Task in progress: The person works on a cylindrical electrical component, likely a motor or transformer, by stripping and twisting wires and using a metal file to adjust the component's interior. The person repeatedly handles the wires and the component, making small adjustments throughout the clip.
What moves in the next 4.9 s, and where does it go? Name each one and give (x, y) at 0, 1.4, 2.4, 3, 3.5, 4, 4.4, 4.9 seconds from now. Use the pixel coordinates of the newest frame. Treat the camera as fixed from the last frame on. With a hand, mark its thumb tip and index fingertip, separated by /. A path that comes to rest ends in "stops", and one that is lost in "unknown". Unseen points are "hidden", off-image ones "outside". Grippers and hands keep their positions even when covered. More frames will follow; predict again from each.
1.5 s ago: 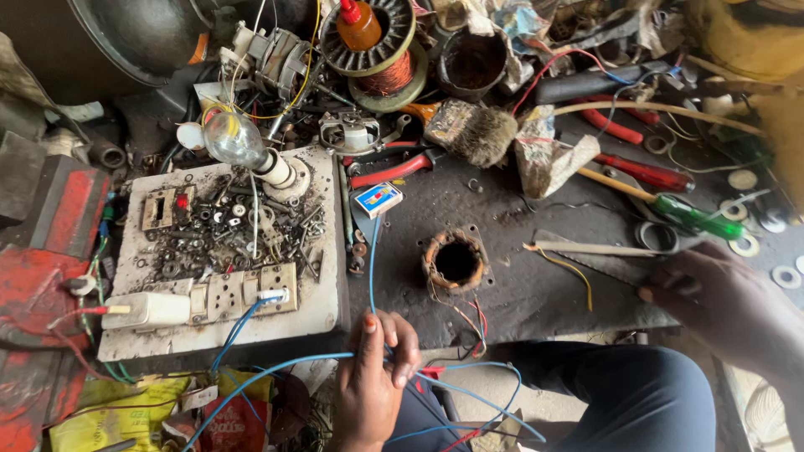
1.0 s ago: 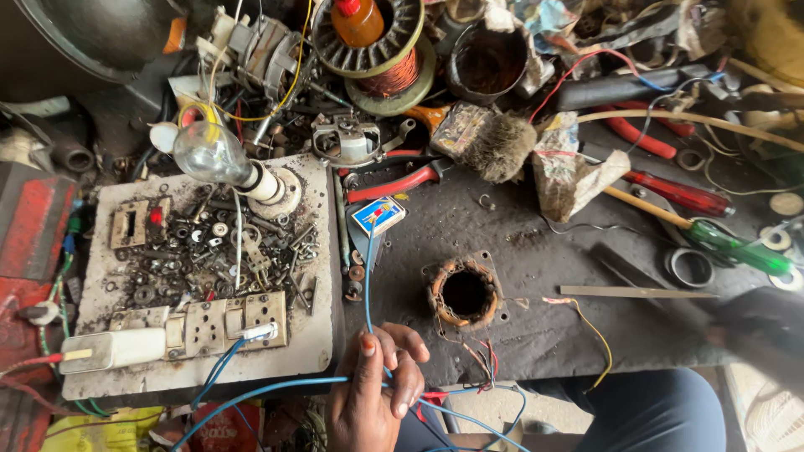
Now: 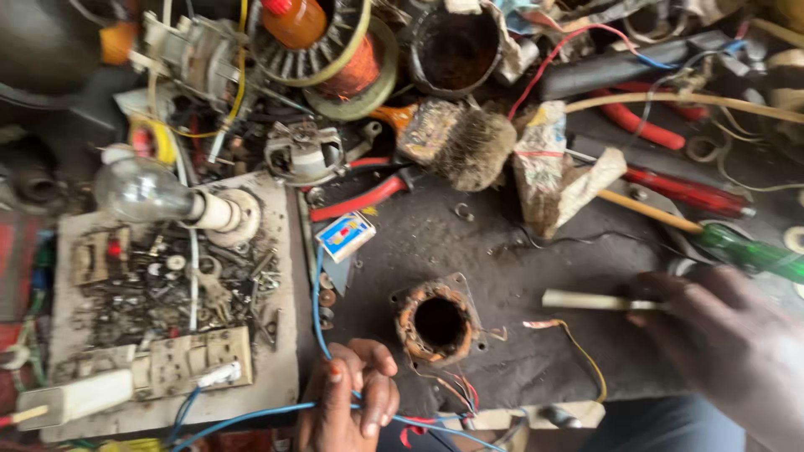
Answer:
motor stator with copper windings: (436, 323) (454, 334) (446, 347) (429, 342) (425, 354) (436, 339) stops
hacksaw blade: hidden (561, 339) (636, 273) (546, 372) (467, 388) (467, 380) (471, 398) (486, 405)
metal tweezers: (603, 301) (619, 291) stops
blue test lead wire: (258, 413) (273, 343) (279, 358) (254, 336) (261, 299) (291, 263) stops
blue test lead wire: (317, 308) (353, 282) (345, 290) (339, 281) (349, 281) (362, 271) stops
left hand: (326, 370)/(353, 382) (400, 333)/(375, 346) (387, 338)/(363, 348) (387, 325)/(380, 329) (397, 326)/(369, 354) (408, 318)/(387, 332) (404, 321)/(384, 338) (409, 321)/(384, 341)
right hand: (640, 320)/(651, 282) (551, 355)/(509, 326) (627, 318)/(593, 291) (541, 424)/(552, 369) (475, 407)/(465, 370) (466, 392)/(462, 363) (476, 392)/(458, 356) (473, 376)/(463, 361)

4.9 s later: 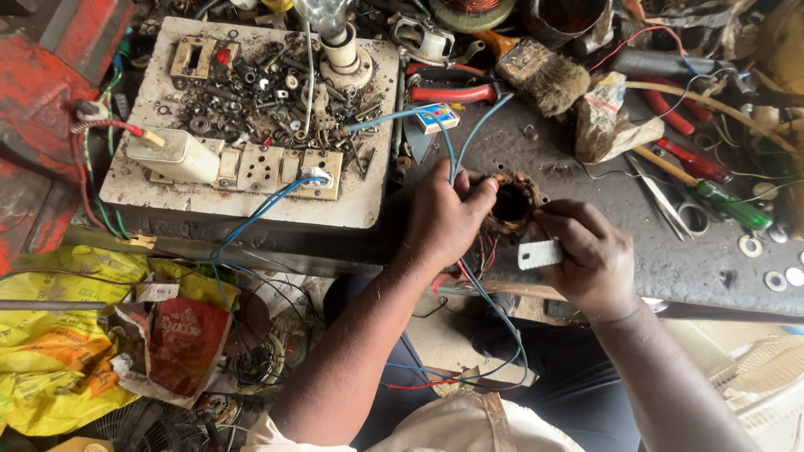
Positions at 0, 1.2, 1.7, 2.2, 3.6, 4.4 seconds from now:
motor stator with copper windings: (511, 202) (511, 198) (515, 198) (524, 200) (520, 201) (530, 193)
hacksaw blade: (544, 254) (712, 291) (697, 358) (680, 291) (613, 271) (622, 287)
blue test lead wire: (415, 112) (415, 109) (453, 148) (461, 147) (464, 148) (482, 62)
blue test lead wire: (475, 128) (469, 126) (465, 147) (476, 147) (478, 144) (512, 123)
left hand: (494, 184)/(465, 197) (490, 180)/(470, 188) (495, 181)/(470, 191) (503, 182)/(485, 186) (504, 186)/(484, 190) (525, 183)/(482, 173)
right hand: (536, 234)/(539, 215) (735, 287)/(678, 303) (659, 392)/(684, 366) (595, 301)/(603, 293) (576, 263)/(581, 251) (603, 321)/(589, 304)

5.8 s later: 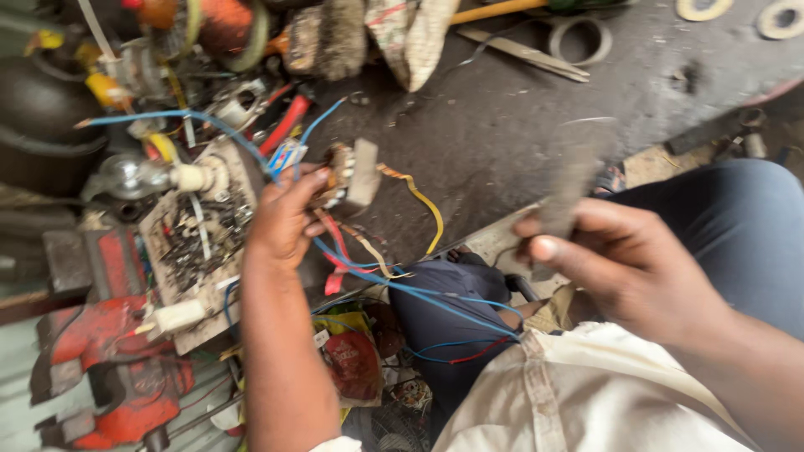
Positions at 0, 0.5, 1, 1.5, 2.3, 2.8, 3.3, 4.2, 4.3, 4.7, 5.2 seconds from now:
motor stator with copper windings: (348, 177) (336, 174) (332, 178) (332, 180) (333, 185) (332, 185) (330, 187) (336, 185) (334, 187) (336, 186) (354, 169)
hacksaw blade: (568, 195) (521, 204) (483, 145) (473, 131) (415, 290) (384, 267) (377, 270) (392, 266) (393, 262) (394, 264) (395, 287)
blue test lead wire: (207, 119) (181, 122) (212, 129) (228, 135) (246, 145) (251, 149) (251, 150) (257, 147) (256, 149) (258, 148) (257, 132)
blue test lead wire: (312, 127) (279, 133) (274, 145) (274, 149) (276, 155) (275, 156) (273, 156) (278, 152) (276, 155) (279, 154) (295, 121)
left hand: (320, 174)/(320, 175) (303, 176)/(303, 182) (307, 182)/(308, 190) (309, 182)/(310, 192) (312, 184)/(314, 201) (310, 182)/(313, 199) (311, 182)/(311, 197) (316, 179)/(314, 197) (312, 180)/(314, 196) (316, 180)/(315, 196) (329, 168)/(329, 171)
right hand: (547, 248)/(526, 230) (503, 276)/(501, 191) (518, 169)/(474, 203) (501, 198)/(472, 185) (364, 211)/(355, 218) (351, 217)/(338, 215) (348, 222)/(333, 218) (353, 207)/(345, 215) (354, 205)/(345, 213) (357, 207)/(345, 215) (377, 225)/(353, 213)

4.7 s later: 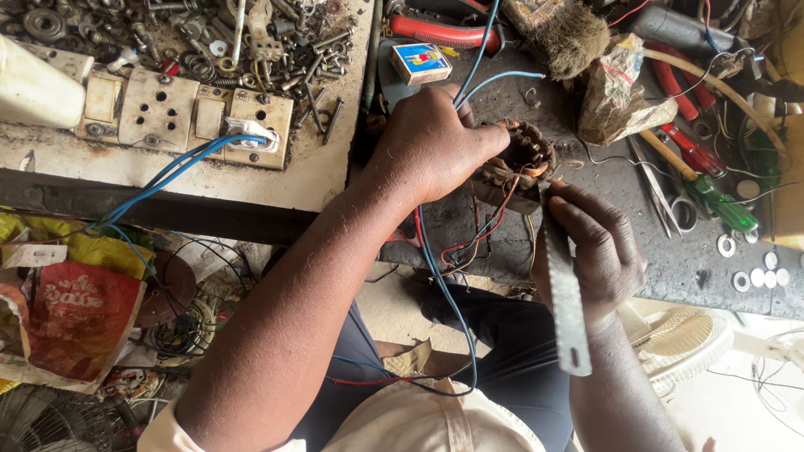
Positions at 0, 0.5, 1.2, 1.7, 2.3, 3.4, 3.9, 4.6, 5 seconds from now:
motor stator with copper windings: (516, 161) (555, 165) (541, 168) (535, 171) (537, 172) (532, 173) (529, 175) (531, 181) (571, 190)
hacksaw blade: (564, 284) (580, 308) (572, 304) (567, 304) (583, 304) (571, 303) (561, 309) (687, 198) (700, 196)
blue test lead wire: (484, 44) (513, 36) (507, 51) (506, 56) (507, 58) (503, 62) (500, 72) (491, 95) (451, 62)
blue test lead wire: (498, 75) (552, 76) (535, 82) (532, 82) (533, 84) (535, 82) (536, 86) (525, 95) (529, 57)
left hand: (506, 137)/(461, 140) (539, 145)/(500, 136) (519, 150)/(479, 146) (518, 151)/(479, 145) (520, 153)/(481, 146) (517, 155)/(478, 145) (516, 157)/(478, 149) (514, 160)/(479, 147) (497, 92)/(475, 118)
right hand: (544, 203)/(553, 206) (570, 239)/(595, 220) (556, 229)/(568, 218) (557, 223)/(564, 218) (558, 218)/(569, 219) (552, 224)/(560, 226) (553, 227)/(557, 229) (645, 242)/(681, 219) (699, 272)/(749, 251)

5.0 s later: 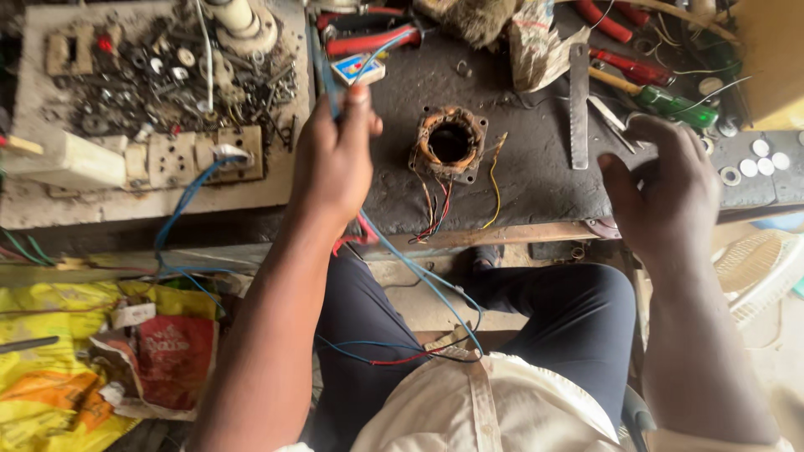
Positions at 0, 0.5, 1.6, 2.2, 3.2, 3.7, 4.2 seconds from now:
blue test lead wire: (327, 75) (336, 143) (586, 196) (361, 227) (452, 185) (445, 181) (441, 180)
blue test lead wire: (381, 50) (463, 90) (661, 213) (513, 277) (522, 213) (518, 215) (493, 243)
left hand: (362, 83)/(371, 108) (446, 191)/(460, 230) (634, 234)/(646, 219) (353, 274)/(362, 240) (444, 212)/(444, 200) (440, 210)/(439, 195) (435, 203)/(435, 195)
right hand: (609, 163)/(636, 129) (531, 247)/(522, 193) (643, 262)/(639, 238) (619, 264)/(630, 237) (545, 233)/(539, 222) (543, 236)/(536, 230) (519, 258)/(519, 252)

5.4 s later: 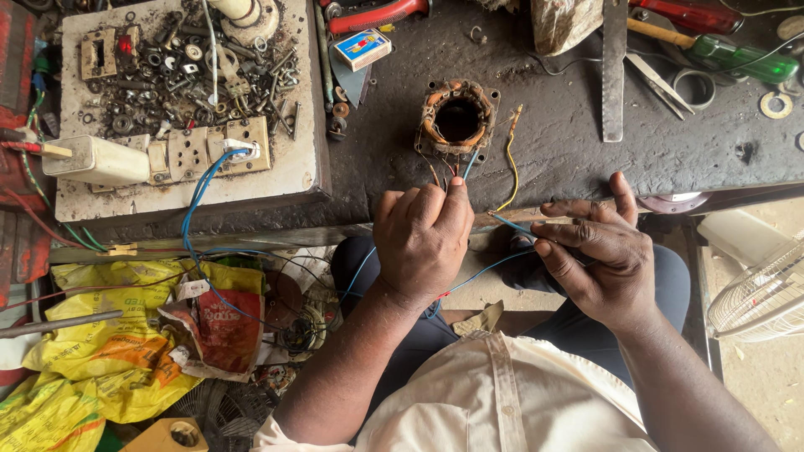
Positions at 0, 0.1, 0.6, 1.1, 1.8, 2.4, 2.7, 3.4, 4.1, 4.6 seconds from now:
blue test lead wire: (470, 164) (469, 165) (471, 163) (467, 166) (466, 165) (473, 167) (471, 165) (448, 206) (394, 264) (424, 257)
blue test lead wire: (513, 226) (512, 226) (512, 222) (514, 223) (515, 226) (517, 226) (517, 228) (515, 166) (504, 159) (504, 156)
left hand: (465, 195)/(461, 183) (465, 197)/(463, 182) (460, 198)/(466, 182) (459, 201)/(463, 184) (457, 195)/(460, 182) (469, 199)/(466, 184) (466, 196)/(463, 184) (440, 231)/(438, 229) (390, 283)/(382, 282) (420, 271)/(419, 271)
right hand: (539, 247)/(539, 232) (538, 246)/(540, 232) (539, 245)/(541, 232) (542, 246)/(543, 236) (539, 246)/(542, 236) (541, 247)/(544, 237) (543, 249)/(544, 239) (543, 185)/(546, 181) (526, 175)/(536, 180) (528, 167)/(534, 179)

